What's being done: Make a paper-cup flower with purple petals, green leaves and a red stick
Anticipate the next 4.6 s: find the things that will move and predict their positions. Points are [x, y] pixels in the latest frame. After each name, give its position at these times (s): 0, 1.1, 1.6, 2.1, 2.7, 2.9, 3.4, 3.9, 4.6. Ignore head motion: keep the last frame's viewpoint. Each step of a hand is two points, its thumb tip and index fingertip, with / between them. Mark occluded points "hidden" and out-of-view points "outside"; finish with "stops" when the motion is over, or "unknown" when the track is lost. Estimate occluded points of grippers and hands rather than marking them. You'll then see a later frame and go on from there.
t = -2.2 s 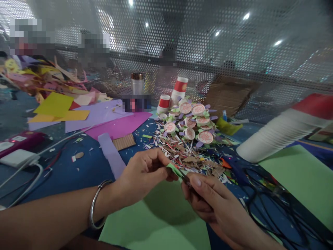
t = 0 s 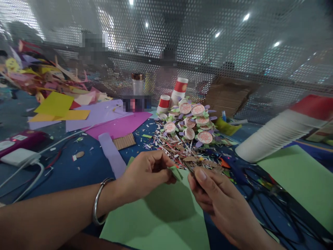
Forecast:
small green paper leaf piece: [175, 172] [178, 174] [176, 167] [166, 156] [167, 156] [167, 156] [173, 169] [175, 171] [176, 175]
small dark scissors: [191, 171] [193, 177] [195, 177] [184, 173] [185, 172] [185, 172] [186, 180] [184, 181] [185, 183]
left hand: [175, 179]/[172, 173] [180, 181]/[173, 167] [177, 167]/[170, 169] [163, 159]/[162, 156] [166, 159]/[163, 156] [166, 158]/[163, 155] [176, 168]/[170, 169] [177, 170]/[169, 172] [174, 175]/[169, 179]
right hand: [192, 169]/[192, 192] [178, 180]/[180, 183] [180, 176]/[181, 183] [187, 171]/[179, 190] [189, 171]/[180, 191] [188, 171]/[180, 190] [188, 174]/[181, 196] [187, 178]/[188, 203] [185, 179]/[191, 207]

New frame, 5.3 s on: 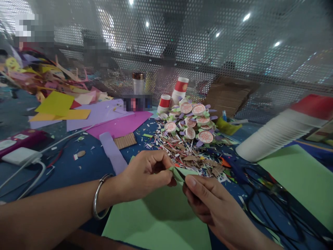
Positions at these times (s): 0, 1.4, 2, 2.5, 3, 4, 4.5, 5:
small green paper leaf piece: [177, 174] [177, 174] [173, 172] [179, 177] [180, 177] [182, 190] [181, 194] [177, 175]
small dark scissors: [185, 181] [193, 172] [195, 185] [197, 177] [197, 180] [196, 185] [199, 188] [195, 175]
left hand: [174, 176]/[170, 177] [181, 180]/[176, 177] [175, 175]/[169, 173] [177, 183]/[177, 186] [183, 185]/[180, 187] [182, 199]/[175, 202] [183, 202]/[175, 206] [177, 180]/[174, 186]
right hand: [183, 177]/[192, 203] [180, 179]/[182, 183] [183, 182]/[179, 175] [184, 179]/[183, 181] [185, 179]/[184, 183] [183, 198]/[185, 204] [182, 196]/[182, 201] [181, 177]/[181, 173]

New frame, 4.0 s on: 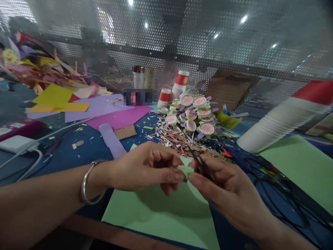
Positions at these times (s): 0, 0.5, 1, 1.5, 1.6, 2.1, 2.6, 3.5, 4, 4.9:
small green paper leaf piece: [186, 171] [185, 174] [180, 160] [181, 158] [181, 158] [182, 159] [182, 158] [184, 160] [178, 161] [184, 160]
small dark scissors: [201, 165] [203, 167] [199, 158] [200, 157] [201, 158] [204, 164] [205, 161] [202, 164] [195, 172] [197, 155]
left hand: [186, 178]/[178, 182] [187, 181]/[179, 186] [180, 164]/[177, 171] [184, 163]/[182, 169] [185, 162]/[183, 168] [189, 163]/[184, 169] [189, 165]/[184, 170] [188, 161]/[183, 169] [181, 151]/[174, 165] [184, 155]/[180, 166]
right hand: [188, 177]/[189, 185] [186, 175]/[186, 182] [184, 161]/[184, 159] [187, 161]/[187, 161] [188, 161]/[187, 161] [190, 163]/[189, 161] [189, 162]/[191, 160] [190, 164]/[190, 163] [187, 174]/[183, 171] [182, 166]/[186, 168]

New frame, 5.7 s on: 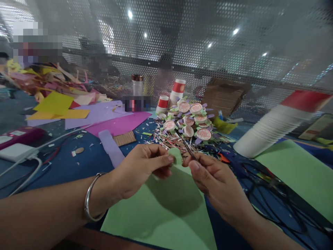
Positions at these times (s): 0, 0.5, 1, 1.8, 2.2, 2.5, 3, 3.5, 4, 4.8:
small green paper leaf piece: [175, 156] [173, 148] [177, 152] [179, 156] [179, 158] [179, 160] [179, 162] [180, 164] [181, 165] [173, 164]
small dark scissors: [191, 154] [181, 159] [181, 161] [185, 163] [185, 164] [185, 165] [185, 167] [185, 168] [186, 167] [182, 163]
left hand: [181, 158]/[169, 164] [176, 150]/[169, 159] [180, 154]/[174, 165] [183, 157]/[178, 168] [180, 156]/[176, 165] [181, 160]/[176, 168] [181, 162]/[175, 172] [183, 165]/[176, 175] [182, 165]/[176, 174] [176, 158]/[169, 164]
right hand: [187, 161]/[187, 171] [181, 163]/[181, 175] [183, 165]/[178, 177] [186, 167]/[183, 182] [184, 166]/[188, 184] [183, 168]/[185, 184] [184, 169]/[190, 188] [184, 170]/[183, 187] [185, 170]/[190, 188] [182, 169]/[190, 182]

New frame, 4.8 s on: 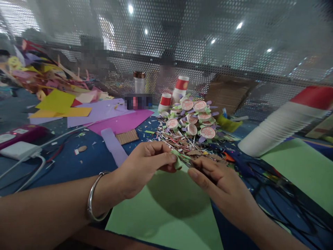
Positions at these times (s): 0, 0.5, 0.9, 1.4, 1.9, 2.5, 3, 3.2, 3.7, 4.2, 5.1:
small green paper leaf piece: [178, 163] [184, 169] [183, 171] [186, 167] [184, 166] [182, 165] [183, 165] [185, 167] [185, 173] [185, 169] [186, 162]
small dark scissors: [187, 162] [200, 163] [197, 168] [199, 169] [196, 175] [197, 173] [193, 174] [195, 175] [194, 180] [194, 180] [199, 168]
left hand: [182, 157]/[174, 163] [182, 169]/[178, 171] [180, 174]/[180, 175] [181, 176]/[179, 178] [178, 179]/[179, 179] [182, 174]/[176, 176] [191, 178]/[182, 177] [193, 179]/[189, 180] [199, 171]/[190, 179] [190, 173]/[179, 171] [196, 170]/[183, 167]
right hand: [188, 169]/[196, 182] [190, 166]/[189, 172] [186, 169]/[185, 172] [191, 172]/[189, 176] [192, 178]/[188, 180] [191, 176]/[187, 174] [192, 178]/[189, 175] [192, 180]/[190, 174] [193, 182]/[190, 181] [196, 183]/[188, 177] [193, 173]/[188, 173]

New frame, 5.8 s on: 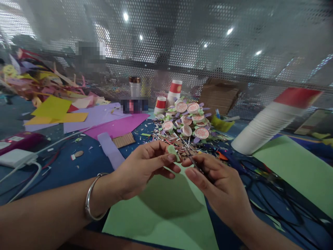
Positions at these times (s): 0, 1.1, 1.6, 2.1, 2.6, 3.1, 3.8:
small green paper leaf piece: [173, 152] [180, 167] [181, 167] [172, 154] [171, 160] [171, 166] [169, 172]
small dark scissors: [194, 163] [196, 163] [197, 163] [189, 156] [186, 169] [184, 174] [184, 181]
left hand: [180, 157]/[172, 158] [176, 173]/[177, 164] [181, 170]/[176, 163] [173, 157]/[170, 154] [169, 159]/[171, 158] [169, 165]/[173, 165] [167, 171]/[170, 171]
right hand: [185, 167]/[183, 173] [184, 168]/[182, 163] [183, 168]/[183, 165] [188, 163]/[183, 164] [181, 174]/[180, 166] [180, 179]/[182, 179] [179, 185]/[187, 191]

